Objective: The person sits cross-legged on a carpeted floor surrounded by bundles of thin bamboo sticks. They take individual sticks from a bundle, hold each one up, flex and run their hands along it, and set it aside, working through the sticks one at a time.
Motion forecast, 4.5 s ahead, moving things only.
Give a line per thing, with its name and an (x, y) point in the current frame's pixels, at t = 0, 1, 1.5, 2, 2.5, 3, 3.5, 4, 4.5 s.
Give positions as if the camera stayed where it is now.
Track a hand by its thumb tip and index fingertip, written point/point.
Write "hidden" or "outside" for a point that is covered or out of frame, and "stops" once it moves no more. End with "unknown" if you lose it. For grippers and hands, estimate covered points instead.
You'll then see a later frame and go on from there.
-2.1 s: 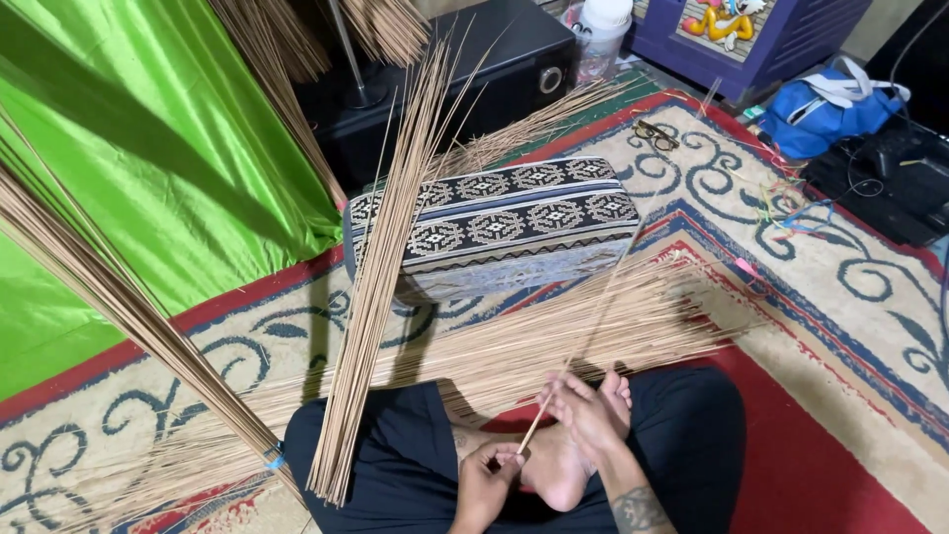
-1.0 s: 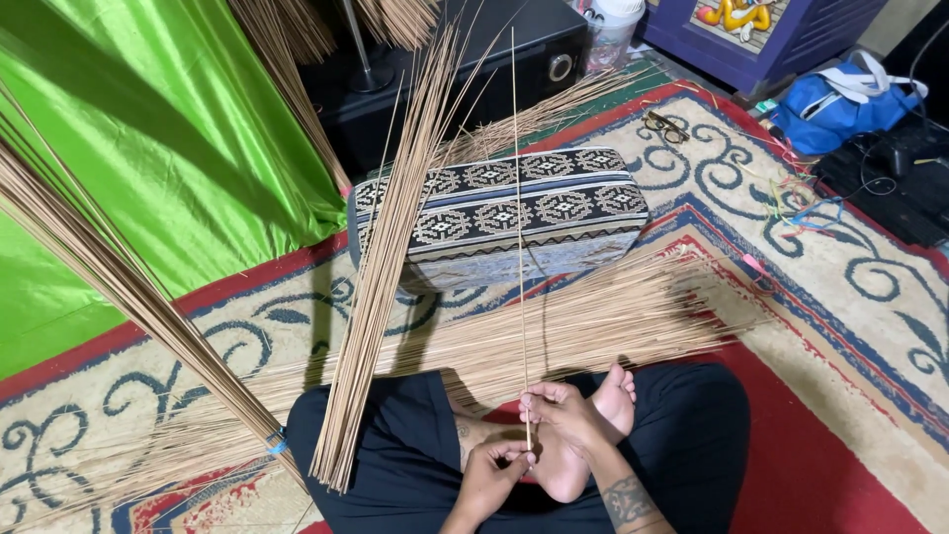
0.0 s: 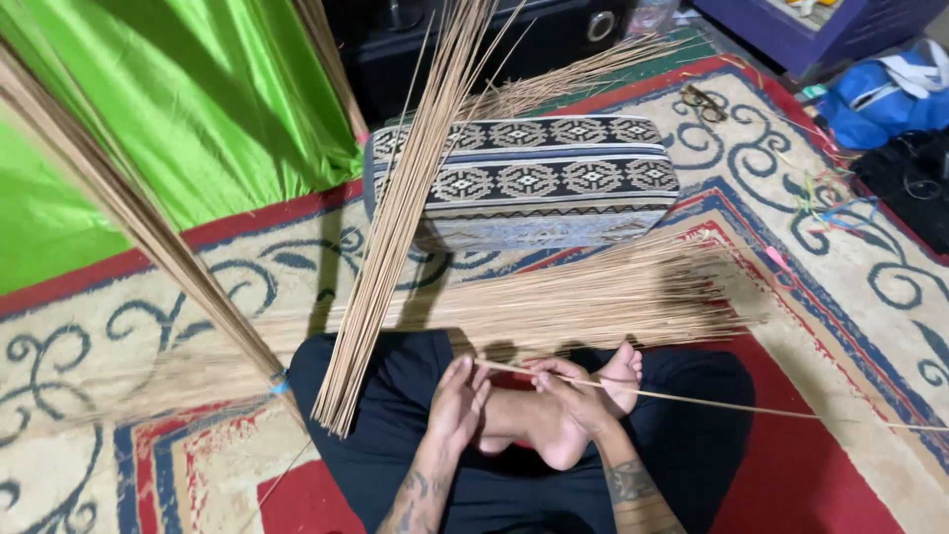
thin bamboo stick: (709, 403) (625, 365) (544, 358) (294, 393) (259, 401) (344, 405) (378, 392) (585, 343) (394, 216)
left hand: (467, 364)/(469, 357) (477, 341)/(478, 329) (441, 370)/(443, 351) (322, 388)/(323, 367) (380, 387)/(382, 381) (398, 395)/(408, 391) (322, 403)/(317, 396) (391, 429)/(393, 425) (346, 408)/(341, 400)
right hand: (540, 380)/(533, 371) (560, 353)/(552, 347) (577, 357)/(569, 351) (579, 364)/(572, 360) (573, 359)/(565, 360) (571, 365)/(562, 359) (579, 355)/(570, 353) (545, 360)/(534, 354) (500, 378)/(493, 366)

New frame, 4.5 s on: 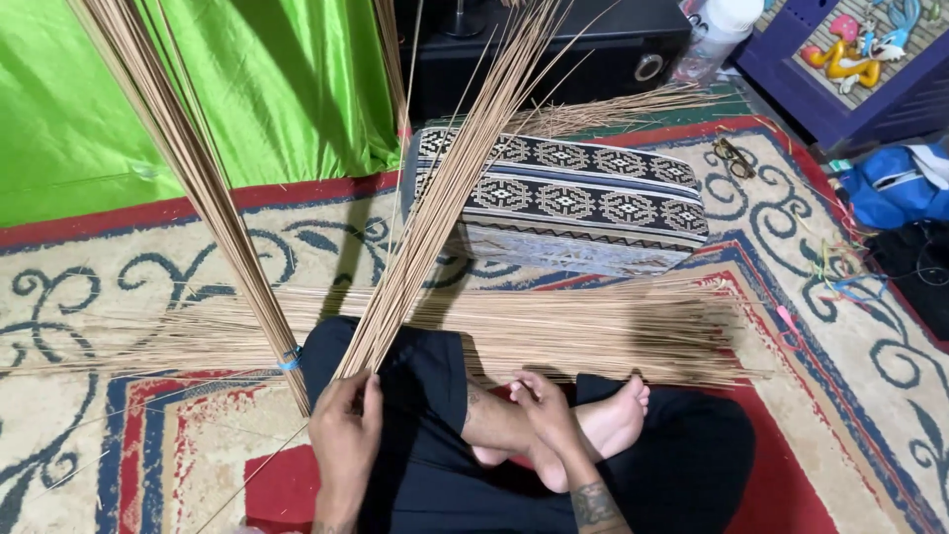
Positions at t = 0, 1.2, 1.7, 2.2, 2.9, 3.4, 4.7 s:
thin bamboo stick: hidden hidden (612, 366) (731, 394) (713, 359) (686, 408) (693, 288)
left hand: (376, 385)/(371, 376) (472, 372)/(474, 368) (485, 376)/(488, 373) (491, 384)/(492, 365) (492, 387)/(498, 383) (442, 372)/(448, 361) (511, 427)/(514, 418)
right hand: (517, 383)/(510, 371) (528, 367)/(527, 356) (564, 336)/(570, 347) (739, 379)/(732, 388) (567, 374)/(562, 365) (550, 388)/(544, 377) (572, 376)/(557, 362)

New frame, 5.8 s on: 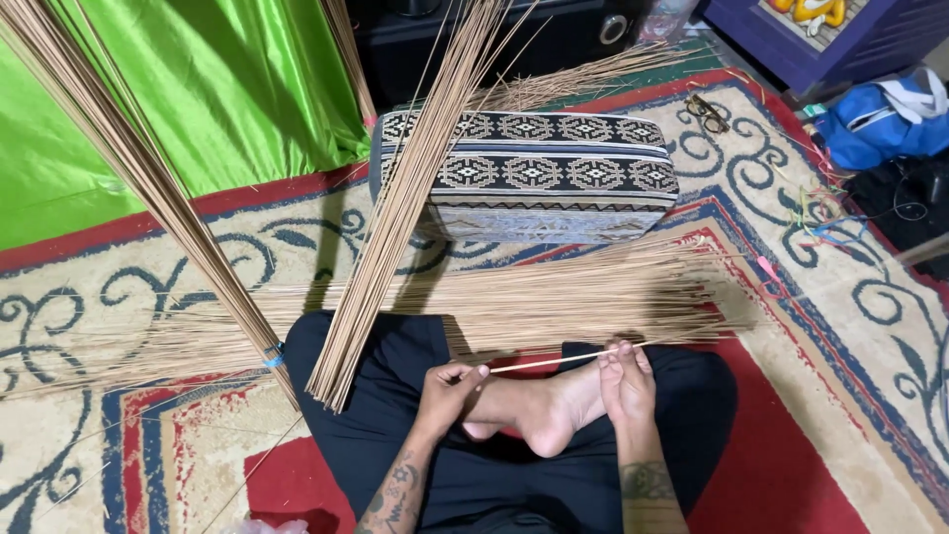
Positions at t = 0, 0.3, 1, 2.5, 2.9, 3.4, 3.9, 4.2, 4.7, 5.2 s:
thin bamboo stick: (712, 325) (726, 319) (727, 317) (712, 302) (649, 345) (521, 369) (379, 400) (357, 387) (355, 398) (328, 401)
left hand: (484, 372)/(483, 385) (496, 386)/(496, 387) (496, 386)/(497, 380) (479, 406)/(478, 371) (479, 396)/(492, 382) (392, 383)/(394, 373) (477, 387)/(485, 382) (466, 387)/(475, 380) (466, 382)/(473, 369) (458, 388)/(468, 373)
right hand: (628, 345)/(625, 349) (631, 347)/(626, 339) (634, 345)/(628, 337) (639, 348)/(634, 343) (604, 357)/(600, 356) (598, 361)/(601, 347) (572, 367)/(571, 368) (552, 385)/(540, 381) (570, 363)/(557, 365) (567, 370)/(555, 371)

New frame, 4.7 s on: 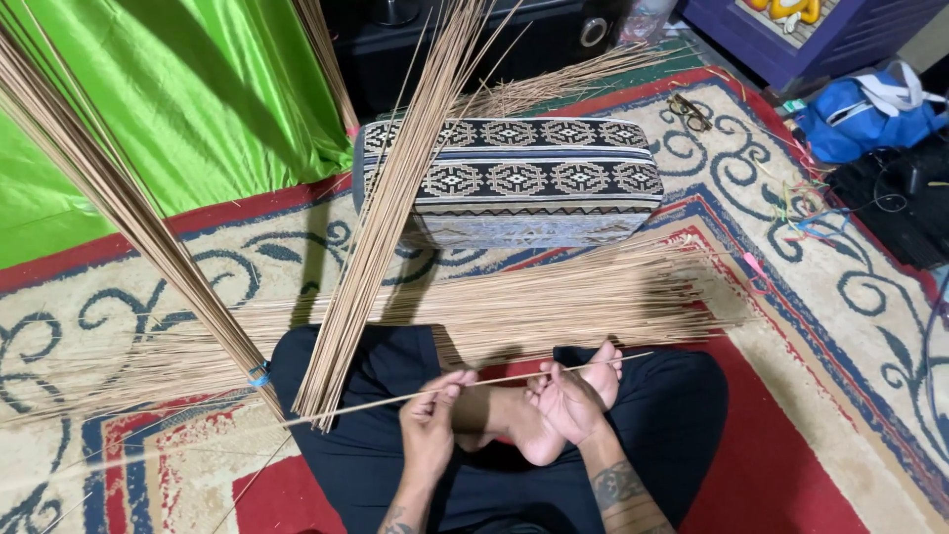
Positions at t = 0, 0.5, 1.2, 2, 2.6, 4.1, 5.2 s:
thin bamboo stick: (341, 412) (314, 417) (285, 403) (294, 497) (263, 421) (277, 434) (314, 426)
left hand: (453, 391)/(460, 378) (445, 397)/(455, 382) (444, 392)/(452, 382) (500, 400)/(505, 388) (454, 391)/(459, 376) (253, 443)/(252, 430) (380, 418)/(385, 403)
right hand: (558, 367)/(544, 369) (554, 374)/(542, 375) (548, 379)/(537, 378) (538, 393)/(526, 389) (550, 366)/(544, 370) stops

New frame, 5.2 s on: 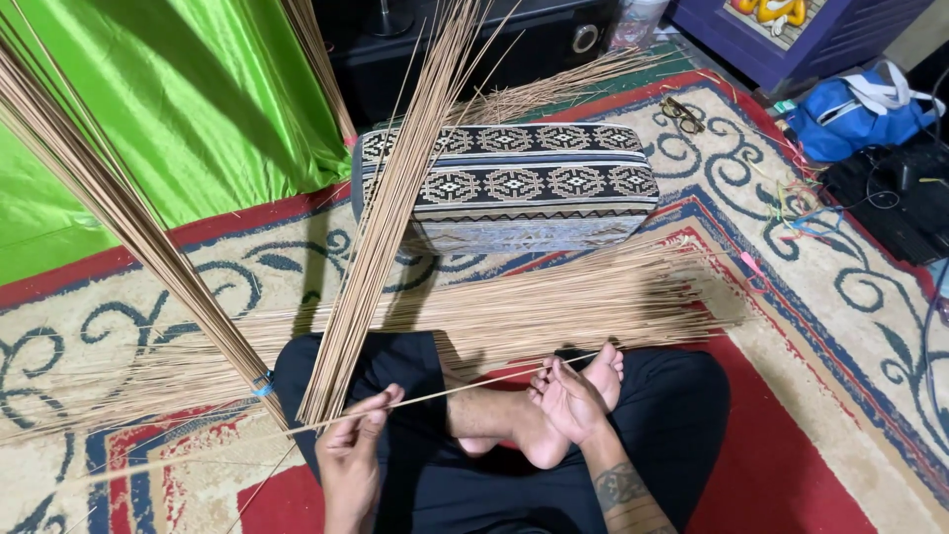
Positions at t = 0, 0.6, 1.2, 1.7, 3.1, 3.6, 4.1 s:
thin bamboo stick: (319, 424) (400, 389) (609, 345) (641, 292) (409, 220) (401, 259) (401, 259)
left hand: (384, 415)/(388, 400) (293, 405)/(298, 390) (479, 425)/(483, 413) (447, 412)/(454, 400) (361, 409)/(363, 393) (405, 402)/(406, 391) (470, 420)/(469, 401)
right hand: (556, 362)/(547, 363) (555, 362)/(548, 361) (532, 384)/(523, 370) (507, 378)/(495, 376) (419, 359)/(413, 341) (497, 349)/(493, 337) (505, 319)/(513, 322)

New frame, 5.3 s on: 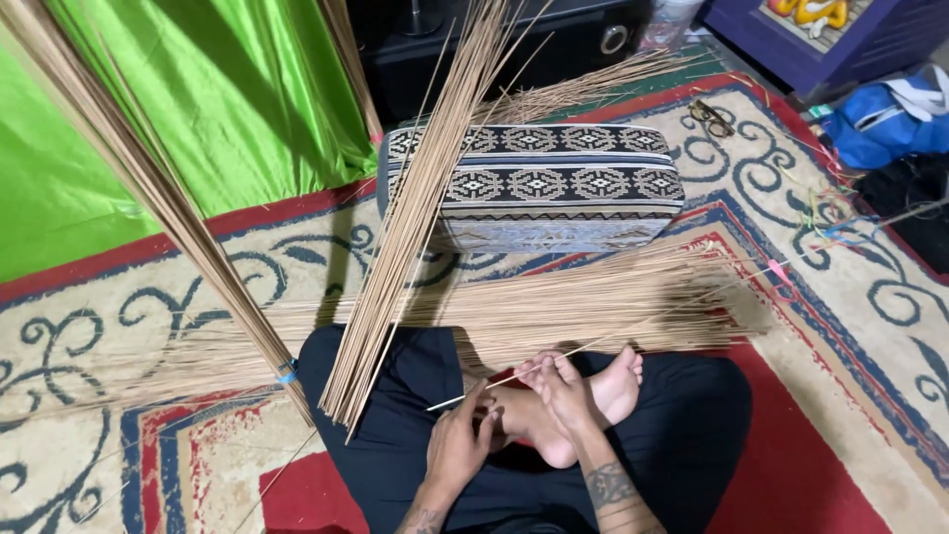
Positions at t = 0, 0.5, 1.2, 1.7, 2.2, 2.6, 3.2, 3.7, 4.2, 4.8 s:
thin bamboo stick: (652, 317) (692, 226) (561, 223) (595, 217) (614, 246) (637, 385) (621, 382) (573, 377) (510, 382) (457, 397)
left hand: (491, 418)/(482, 383) (506, 416)/(502, 418) (551, 464)/(556, 434) (536, 439)/(538, 416) (520, 422)/(525, 419) (410, 397)/(413, 380) (466, 395)/(481, 380) (434, 393)/(442, 379) (425, 392)/(439, 384) (459, 394)/(473, 383)
right hand: (551, 358)/(541, 357) (551, 364)/(541, 345) (553, 364)/(549, 355) (554, 366)/(545, 349) (554, 365)/(552, 352) (538, 392)/(520, 382) (534, 392)/(520, 380) (579, 377)/(572, 365) (586, 374)/(583, 358) (569, 382)/(564, 371)

